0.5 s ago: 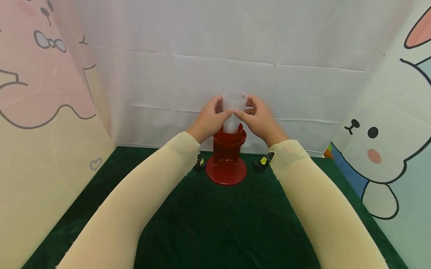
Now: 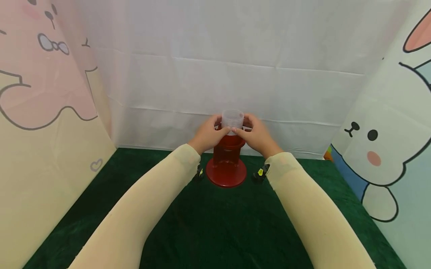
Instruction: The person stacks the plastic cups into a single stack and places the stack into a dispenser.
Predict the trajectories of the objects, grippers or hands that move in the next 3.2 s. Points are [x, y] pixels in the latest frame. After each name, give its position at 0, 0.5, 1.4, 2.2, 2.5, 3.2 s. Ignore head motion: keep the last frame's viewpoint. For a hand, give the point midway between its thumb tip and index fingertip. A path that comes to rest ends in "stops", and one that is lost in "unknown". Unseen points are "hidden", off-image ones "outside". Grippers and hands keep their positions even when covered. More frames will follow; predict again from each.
stack of clear plastic cups: [232, 126] [230, 132] [230, 134] stops
left hand: [227, 122] [226, 127] [226, 122] [225, 126] [219, 129] [189, 160]
right hand: [234, 122] [233, 126] [235, 123] [234, 127] [239, 128] [265, 157]

